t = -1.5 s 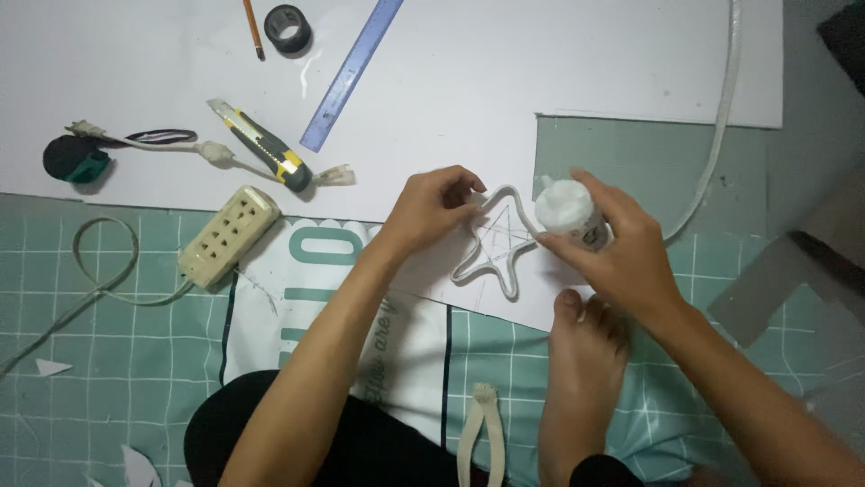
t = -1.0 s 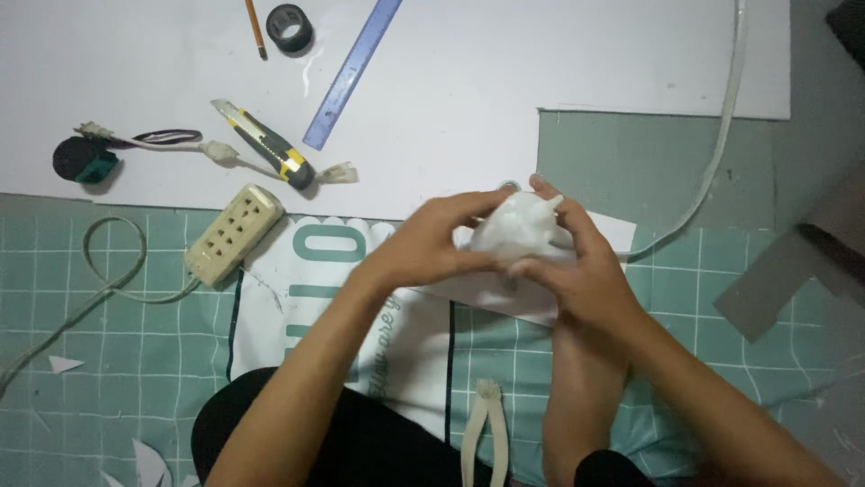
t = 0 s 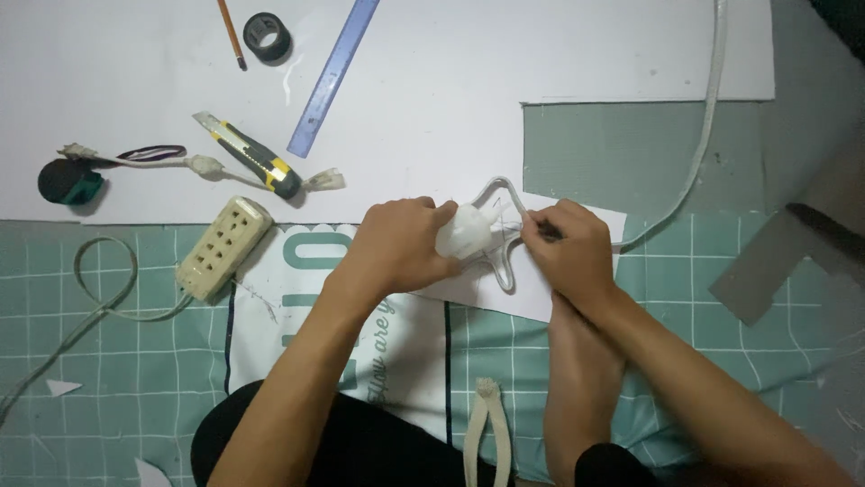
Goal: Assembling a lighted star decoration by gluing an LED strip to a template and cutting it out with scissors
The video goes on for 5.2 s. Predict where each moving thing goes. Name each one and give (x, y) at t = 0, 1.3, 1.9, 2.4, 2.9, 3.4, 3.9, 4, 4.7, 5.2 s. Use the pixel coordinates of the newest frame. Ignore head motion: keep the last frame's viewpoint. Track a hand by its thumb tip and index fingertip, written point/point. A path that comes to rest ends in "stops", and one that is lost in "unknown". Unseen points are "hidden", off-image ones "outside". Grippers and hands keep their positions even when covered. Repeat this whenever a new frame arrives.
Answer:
translucent white glue bottle: (464, 233) (468, 232) (479, 184) (649, 188) (794, 119) (772, 128) stops
left hand: (457, 266)/(451, 211) (456, 259)/(449, 212) (472, 233)/(468, 138) (533, 221)/(513, 154) (453, 202)/(456, 182) (458, 214)/(470, 194) (461, 212)/(482, 203) (460, 211)/(482, 204) (478, 214)/(483, 206) (462, 211)/(471, 210)
right hand: (526, 215)/(532, 223) (522, 217)/(525, 226) (535, 216)/(539, 205) (602, 210)/(650, 181) (750, 138)/(820, 120) (516, 214)/(520, 197) (517, 210)/(513, 208) (516, 209)/(511, 208) (529, 219)/(511, 200) (520, 219)/(502, 206)

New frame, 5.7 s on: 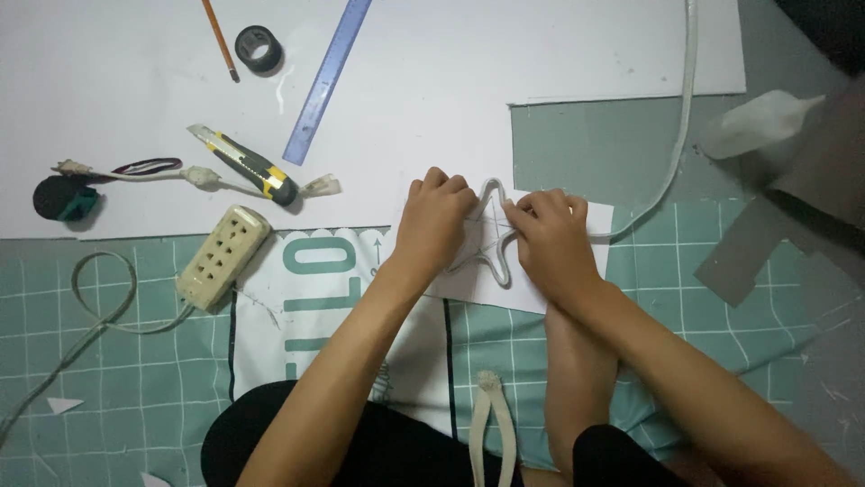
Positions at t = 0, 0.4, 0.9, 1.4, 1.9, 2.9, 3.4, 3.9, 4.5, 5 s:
star-shaped LED strip: (508, 233) (507, 234) (501, 231) (501, 230) (504, 232) (510, 232) (509, 230) (520, 232) (525, 227) (520, 214)
left hand: (457, 208)/(471, 209) (466, 209)/(475, 207) (477, 214)/(476, 216) (483, 218)/(478, 213) (473, 216)/(477, 209) (473, 218)/(476, 210) (462, 217)/(477, 210) (527, 249)/(509, 182) (519, 238)/(510, 192) (511, 229)/(495, 198)
right hand: (521, 224)/(503, 212) (523, 226)/(506, 219) (514, 220)/(509, 224) (507, 222)/(502, 216) (511, 223)/(505, 220) (520, 236)/(513, 203) (507, 246)/(503, 226) (568, 210)/(569, 216) (597, 200)/(609, 190) (693, 31)/(703, 13)

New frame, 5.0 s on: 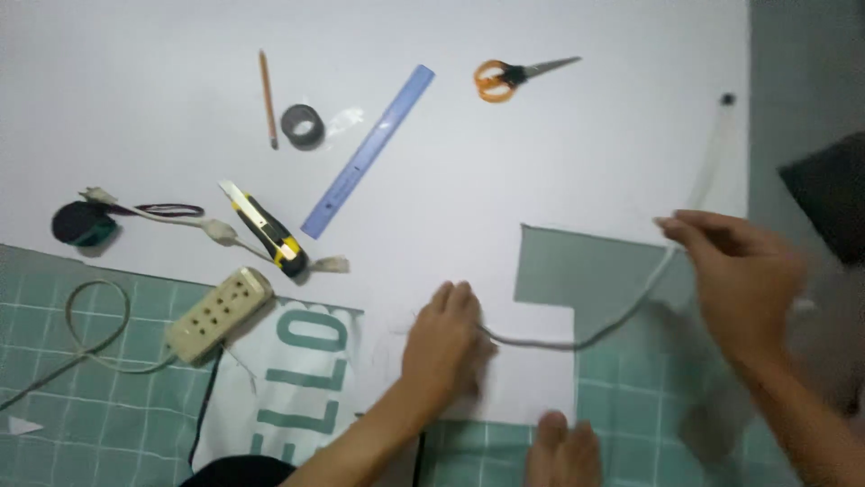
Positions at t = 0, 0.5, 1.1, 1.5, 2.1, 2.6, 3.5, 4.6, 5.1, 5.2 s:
star-shaped LED strip: (495, 338) (494, 368) (472, 366) (472, 366) (472, 366) (473, 370) (490, 398) (561, 389) (548, 385) (549, 384)
yellow and black utility knife: (266, 230) (266, 230) (253, 243) (237, 197) (278, 195) stops
white power adapter cord: (220, 231) (220, 231) (220, 231) (203, 208) (371, 194) (407, 75) (434, 215) (456, 251) (464, 260) (465, 258)
white star template card: (476, 363) (453, 388) stops
left hand: (484, 345)/(475, 313) (497, 343)/(491, 321) (333, 287)/(328, 288) (226, 191)/(228, 195) (506, 188)/(551, 111) (590, 160)/(632, 100) (573, 281)/(622, 217) (615, 344)/(609, 316) (621, 340)/(616, 318) (624, 343)/(619, 317)
right hand: (675, 228)/(685, 216) (492, 198)/(498, 187) (526, 172)/(533, 155) (706, 200)/(707, 189) (795, 151)/(782, 153) (763, 91)/(782, 106) (686, 288)/(655, 277) (681, 342)/(645, 332) (707, 355)/(681, 358) (712, 364)/(679, 363)

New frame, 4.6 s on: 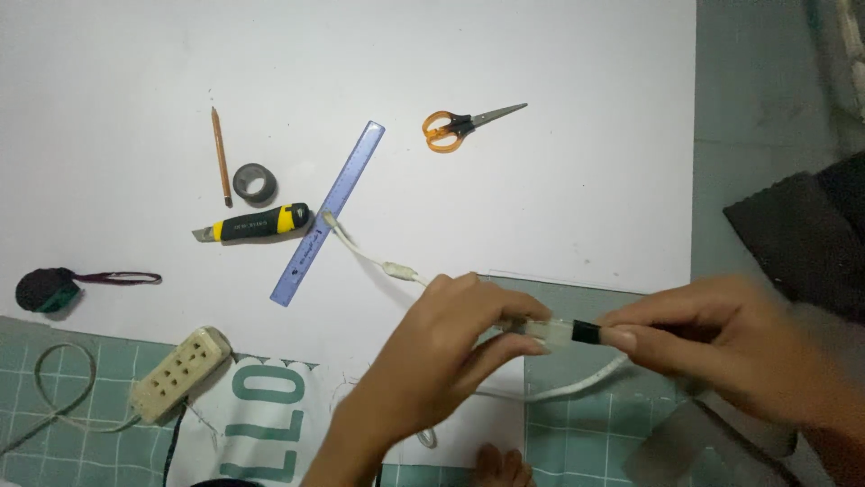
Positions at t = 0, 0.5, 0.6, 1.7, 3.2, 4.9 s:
star-shaped LED strip: (527, 396) (516, 393) (518, 392) (494, 394) (490, 389) (475, 398)
white power adapter cord: (399, 271) (408, 278) (409, 276) (418, 295) (434, 311) (463, 302)
left hand: (544, 352)/(543, 325) (555, 348)/(551, 327) (557, 351)/(553, 326) (562, 351)/(566, 322) (581, 368)/(588, 334) (458, 325)/(466, 280)
right hand: (624, 345)/(593, 338) (653, 356)/(632, 361) (657, 365)/(629, 366) (623, 344)/(601, 350) (647, 373)/(612, 357) (656, 324)/(633, 325)

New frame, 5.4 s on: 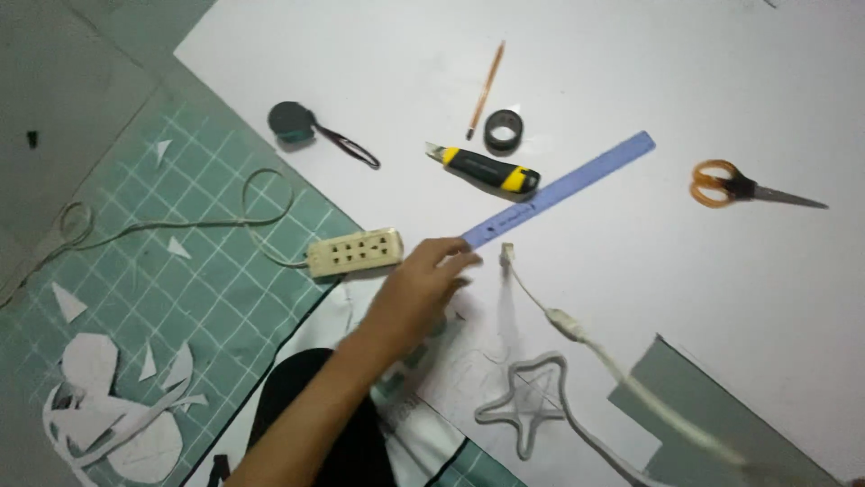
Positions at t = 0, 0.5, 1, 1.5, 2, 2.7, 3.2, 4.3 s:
star-shaped LED strip: (581, 416) (521, 400) (477, 428) (489, 406) (527, 405) (600, 402) (585, 393) (576, 378)
white power adapter cord: (538, 327) (385, 315) (342, 226) (354, 219) (360, 228) (467, 184) (475, 195) (475, 195)
left hand: (468, 287)/(482, 254) (403, 266)/(405, 254) (337, 239)/(339, 221) (343, 232)/(339, 229) (354, 244)/(346, 235) (393, 239)/(391, 219) (525, 341)/(529, 320) outside

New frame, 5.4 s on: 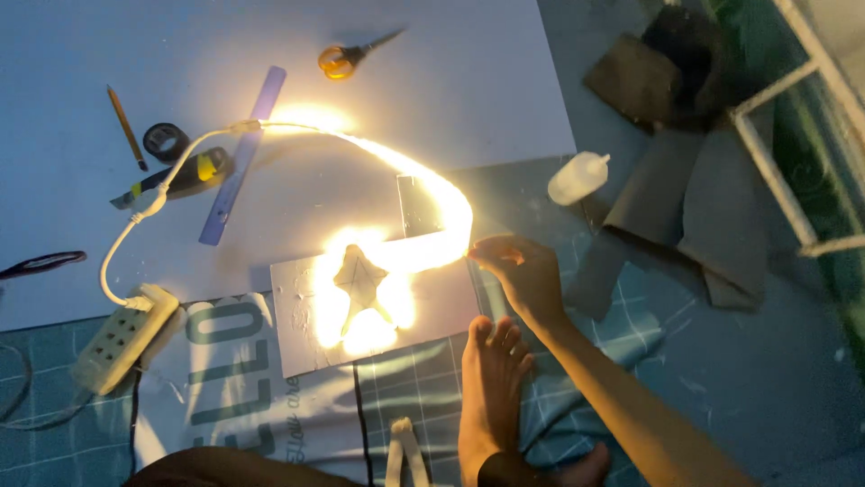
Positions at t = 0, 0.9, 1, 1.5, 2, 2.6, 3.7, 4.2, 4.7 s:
star-shaped LED strip: (392, 260) (388, 283) (383, 283) (380, 285) (387, 274) (383, 281) (385, 284) (389, 276) (391, 274)
left hand: (511, 400)/(521, 357) (347, 336)/(323, 279) (354, 337)/(337, 275) (362, 331)/(337, 260) (371, 327)/(345, 254) (382, 316)/(355, 253) (390, 317)/(364, 253) (392, 319)/(357, 251) (391, 318)/(356, 249)
right hand: (471, 257)/(476, 251) (385, 328)/(378, 264) (383, 336)/(373, 272) (385, 341)/(367, 263) (394, 334)/(374, 256) (393, 337)/(366, 259) (395, 336)/(366, 265) (413, 286)/(402, 253) (424, 247)/(410, 241)

